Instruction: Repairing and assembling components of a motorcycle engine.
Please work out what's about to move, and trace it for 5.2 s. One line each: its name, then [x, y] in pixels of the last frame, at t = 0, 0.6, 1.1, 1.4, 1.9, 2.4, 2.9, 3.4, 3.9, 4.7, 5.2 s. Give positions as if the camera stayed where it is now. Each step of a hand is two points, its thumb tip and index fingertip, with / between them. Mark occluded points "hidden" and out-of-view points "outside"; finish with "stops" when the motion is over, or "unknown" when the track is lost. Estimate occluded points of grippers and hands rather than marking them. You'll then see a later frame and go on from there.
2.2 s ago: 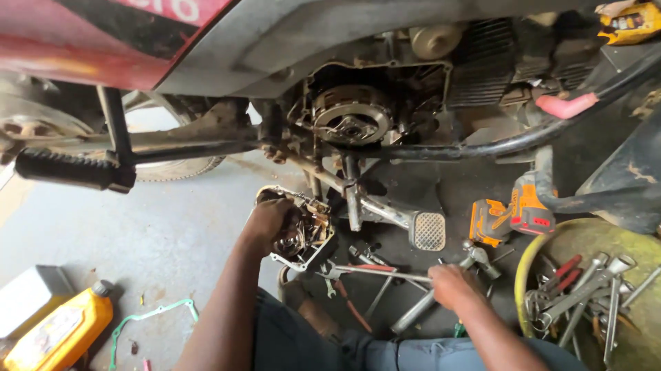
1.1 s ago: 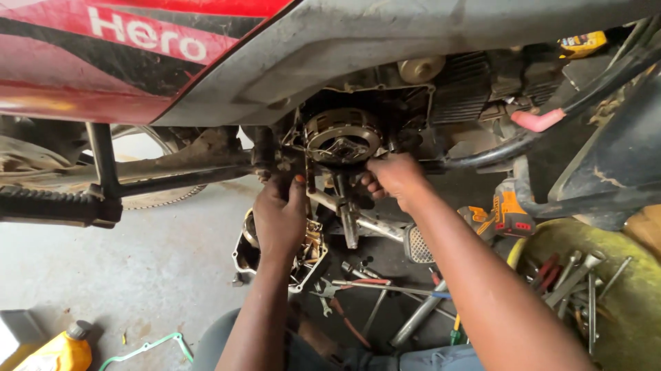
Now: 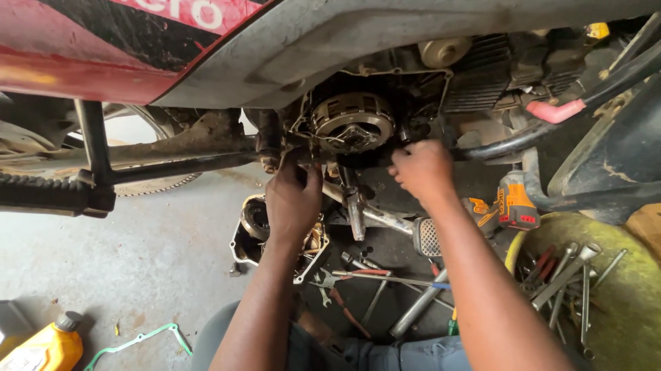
curved dark metal guard plate: hidden [431, 187] [389, 199] [383, 185] [384, 200] [490, 225] [461, 232] [459, 239] [466, 230] [430, 218] [316, 245]
left hand: [315, 165]/[306, 152] [308, 167]/[304, 165] [304, 166]/[302, 161] [303, 167]/[301, 161] [304, 168]/[301, 165] [313, 166]/[306, 165] [312, 166]/[307, 168] [313, 164]/[308, 167] [312, 163]/[308, 165] [315, 168]/[303, 169] [309, 177]/[294, 163]
right hand: [397, 154]/[395, 160] [455, 197]/[463, 197] [412, 208]/[421, 206] [412, 192]/[420, 192] [403, 212]/[412, 207] [514, 257]/[515, 253] [501, 252]/[507, 251] [485, 258]/[514, 263] [487, 229]/[518, 237] [466, 251]/[467, 256] [342, 255]/[344, 256]

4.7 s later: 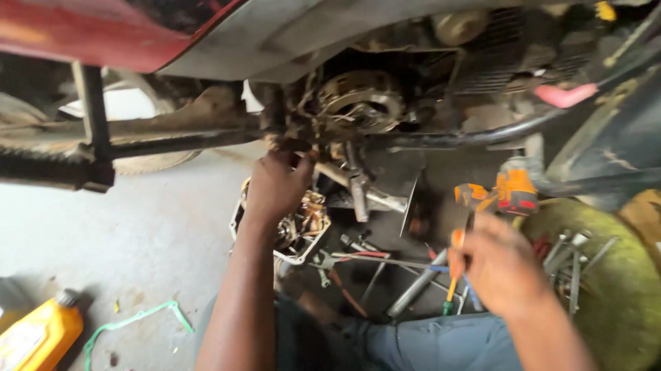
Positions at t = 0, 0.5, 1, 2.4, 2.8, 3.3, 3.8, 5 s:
curved dark metal guard plate: [426, 208] [310, 234] [298, 226] stops
dirty white rag: hidden outside outside [367, 245] [355, 252] [382, 308] [389, 347] outside
left hand: [310, 154]/[298, 156] [303, 164]/[288, 149] [314, 174]/[300, 168] [353, 257]/[350, 247] [350, 260]/[341, 254] [379, 277]/[362, 263] [404, 331]/[393, 316] [346, 261]/[332, 241]
right hand: [461, 242]/[461, 247] [336, 244]/[337, 245] outside/[377, 362] [361, 277]/[376, 256] [367, 285]/[373, 265] [395, 296]/[393, 294] [418, 339]/[425, 334] [442, 296]/[450, 281]

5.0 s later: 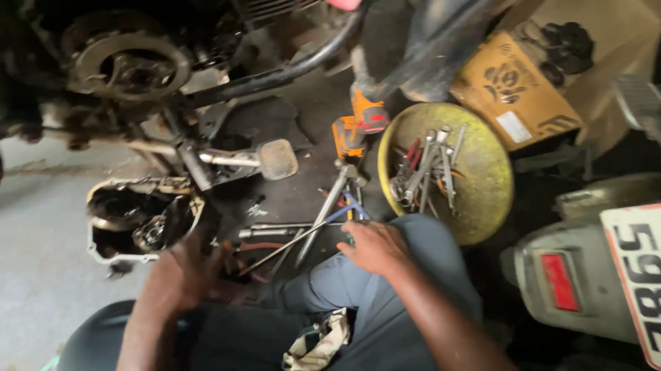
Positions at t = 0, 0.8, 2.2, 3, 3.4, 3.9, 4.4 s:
orange cordless impact wrench: [360, 117] [360, 135] [449, 316] [444, 292] [435, 266] [289, 169] [283, 196]
steel socket extension bar: [274, 231] [274, 231] [274, 231] [284, 217] [290, 208] [235, 229] [268, 208]
left hand: [225, 253]/[207, 237] [188, 244]/[182, 234] [265, 253]/[250, 221] [274, 243]/[276, 237] [294, 220]/[288, 204] [235, 239]/[247, 232] [285, 214]/[265, 184]
right hand: [341, 246]/[347, 229] [354, 140]/[370, 135] [426, 362]/[394, 327] [438, 303]/[406, 285] [416, 272]/[390, 251] [272, 184]/[277, 179] [296, 232]/[302, 219]

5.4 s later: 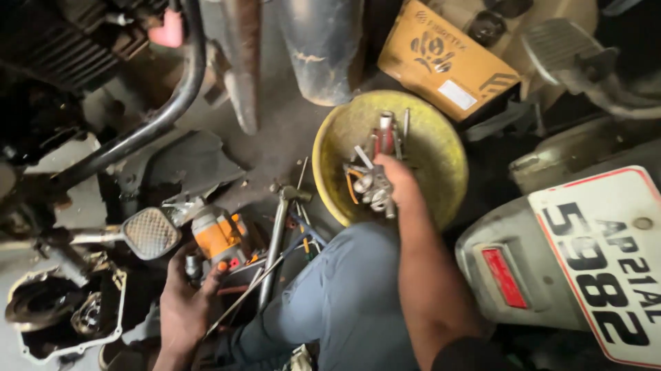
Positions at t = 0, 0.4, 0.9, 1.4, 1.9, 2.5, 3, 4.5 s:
steel socket extension bar: [194, 270] [189, 271] [184, 268] [198, 290] [202, 287] hidden hidden outside
bunch of spanners and pliers: [379, 167] [369, 162] [364, 160] [364, 170] stops
small dark socket: hidden hidden hidden hidden hidden outside [380, 347] outside
left hand: [221, 269]/[189, 248] [219, 267]/[185, 243] [207, 267]/[178, 253] [185, 281]/[201, 271] [188, 289]/[211, 284] outside/[249, 368] unknown
right hand: [375, 162]/[370, 169] [382, 144]/[369, 150] [373, 180]/[377, 174] [380, 182]/[368, 166] [392, 177]/[389, 173] [349, 276]/[351, 282] [358, 355]/[377, 342] outside

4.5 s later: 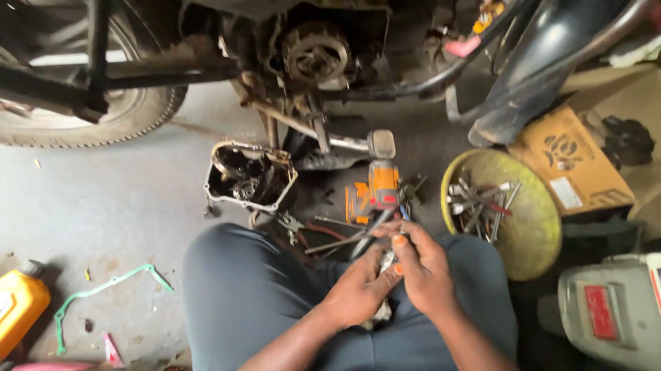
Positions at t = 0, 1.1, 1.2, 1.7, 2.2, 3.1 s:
dirty white rag: [379, 313] [379, 313] [379, 313] [379, 313] [358, 307] [350, 262]
steel socket extension bar: [388, 260] [394, 302] [396, 294] [390, 257] [339, 234] [327, 232]
small dark socket: [401, 238] hidden hidden [360, 223] [315, 208] [308, 207]
left hand: [399, 260]/[392, 256] [383, 261]/[391, 245] [387, 260]/[392, 241] [379, 231]/[377, 225] [303, 194]/[319, 197] [313, 204]/[323, 210]
right hand: [401, 232]/[390, 223] [410, 324]/[401, 301] [416, 316]/[405, 290] [393, 280]/[390, 251] [364, 310]/[364, 293] [347, 259]/[355, 241]

